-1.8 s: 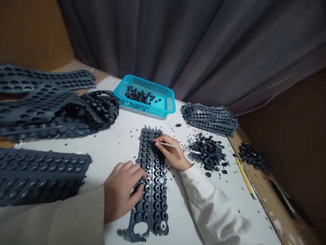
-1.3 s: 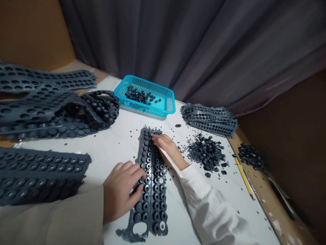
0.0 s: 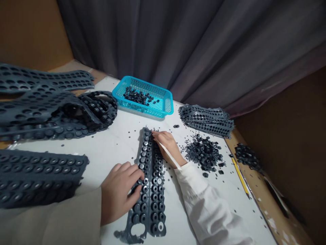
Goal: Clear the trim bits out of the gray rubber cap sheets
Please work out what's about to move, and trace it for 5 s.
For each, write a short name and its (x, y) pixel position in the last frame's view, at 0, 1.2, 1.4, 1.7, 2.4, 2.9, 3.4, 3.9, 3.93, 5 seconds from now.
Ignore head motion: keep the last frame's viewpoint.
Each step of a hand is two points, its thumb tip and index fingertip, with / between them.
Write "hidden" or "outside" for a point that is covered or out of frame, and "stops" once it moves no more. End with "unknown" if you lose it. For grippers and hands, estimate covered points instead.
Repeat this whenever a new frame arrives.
white tweezers: (171, 156) (174, 144) (174, 144) (170, 146) (199, 128) (170, 138) (167, 142) (172, 137) (173, 136) (171, 141)
right hand: (154, 140)/(150, 138) (154, 137)/(151, 136) (154, 137)/(151, 136) (153, 136)/(149, 134) (193, 133)/(193, 133) (150, 135)/(147, 134) (148, 136)/(144, 134) (159, 127)/(156, 123) (161, 126)/(158, 122) (151, 139)/(147, 137)

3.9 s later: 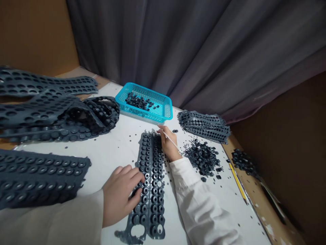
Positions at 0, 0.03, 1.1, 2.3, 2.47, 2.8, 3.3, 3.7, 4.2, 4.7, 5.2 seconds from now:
white tweezers: (172, 141) (172, 140) (171, 145) (171, 148) (191, 129) (230, 131) (180, 140) (179, 151) (178, 153) (180, 155) (174, 158)
left hand: (138, 186)/(143, 186) (138, 186)/(143, 186) (138, 187)/(142, 187) (139, 187)/(143, 186) (139, 187)/(143, 185) (139, 150)/(141, 144) (146, 136)/(146, 136) (154, 135)/(149, 129) (155, 138)/(153, 131) stops
right hand: (159, 131)/(156, 127) (161, 131)/(158, 127) (151, 142)/(148, 141) (161, 135)/(155, 132) (180, 129)/(176, 129) (213, 141)/(213, 144) (168, 133)/(165, 132) (161, 140)/(159, 139) (160, 142)/(158, 140) (161, 143)/(159, 140) (158, 145)/(155, 142)

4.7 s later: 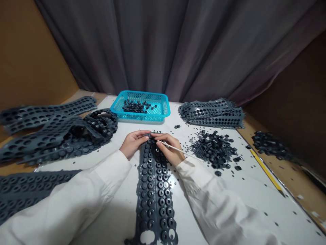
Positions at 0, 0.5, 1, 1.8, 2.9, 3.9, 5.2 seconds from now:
white tweezers: (180, 151) (174, 156) (184, 148) (184, 144) (182, 148) (179, 145) outside
left hand: (151, 137)/(151, 132) (151, 137)/(151, 132) (152, 139)/(150, 132) (151, 137)/(151, 133) (152, 136)/(151, 134) (143, 137)/(145, 132) (129, 237)/(144, 234)
right hand: (157, 142)/(155, 140) (155, 145)/(151, 143) (171, 132)/(169, 129) (157, 142)/(155, 140) (158, 140)/(155, 138) (156, 141)/(154, 140) (150, 244)/(149, 243)

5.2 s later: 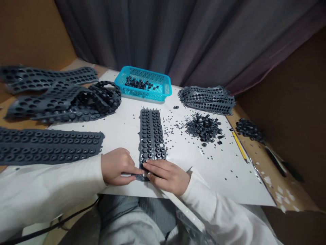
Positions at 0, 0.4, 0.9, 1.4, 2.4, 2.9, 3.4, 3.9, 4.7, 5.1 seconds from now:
white tweezers: (178, 203) (182, 196) (177, 189) (177, 185) (175, 189) (208, 149) (180, 163) (181, 163) (176, 187) (181, 180)
left hand: (134, 176)/(146, 176) (133, 175)/(145, 175) (134, 174)/(145, 176) (134, 175)/(146, 176) (133, 176)/(145, 176) (142, 161)/(142, 161) (146, 161)/(145, 161) stops
right hand: (150, 179)/(150, 180) (155, 167)/(152, 166) (152, 173)/(149, 170) (158, 157)/(153, 156) (154, 159)/(148, 158) (185, 135)/(185, 135) (155, 164)/(153, 163) (156, 161)/(154, 160) (153, 163)/(148, 161) (159, 158)/(155, 157)

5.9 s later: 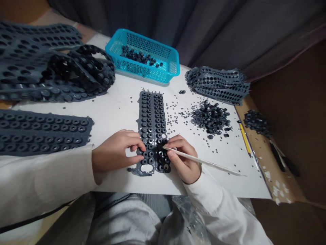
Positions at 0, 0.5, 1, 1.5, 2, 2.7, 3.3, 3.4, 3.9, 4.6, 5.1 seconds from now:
white tweezers: (203, 162) (194, 179) (161, 178) (164, 179) (200, 164) (195, 159) (183, 163) (182, 164) (178, 168) (197, 142) (179, 158)
left hand: (142, 154)/(142, 153) (144, 153)/(144, 153) (145, 150)/(144, 153) (145, 151)/(143, 154) (141, 154)/(145, 152) (139, 150)/(142, 149) (136, 168)/(138, 172) (136, 168)/(139, 173) stops
right hand: (169, 151)/(166, 148) (164, 152)/(156, 149) (150, 156)/(161, 157) (151, 154)/(163, 157) (165, 151)/(156, 148) (164, 147)/(164, 142) (154, 151)/(149, 149) (154, 151)/(149, 149) (153, 152)/(149, 151) (174, 127)/(173, 123) (152, 146)/(149, 144)

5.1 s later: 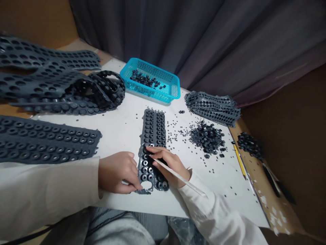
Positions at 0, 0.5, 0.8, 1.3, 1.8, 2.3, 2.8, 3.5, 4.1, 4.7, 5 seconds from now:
white tweezers: (179, 176) (185, 164) (193, 158) (177, 164) (175, 168) (204, 152) (179, 152) (189, 149) (177, 144) (184, 144) (176, 141)
right hand: (154, 162)/(151, 160) (169, 142)/(164, 139) (176, 140)/(175, 138) (153, 153)/(152, 152) (153, 154)/(150, 153) (181, 137)/(179, 134) (155, 146)/(152, 144) (175, 129)/(172, 127) (154, 139)/(151, 138) (168, 129)/(165, 126) (155, 135)/(152, 134)

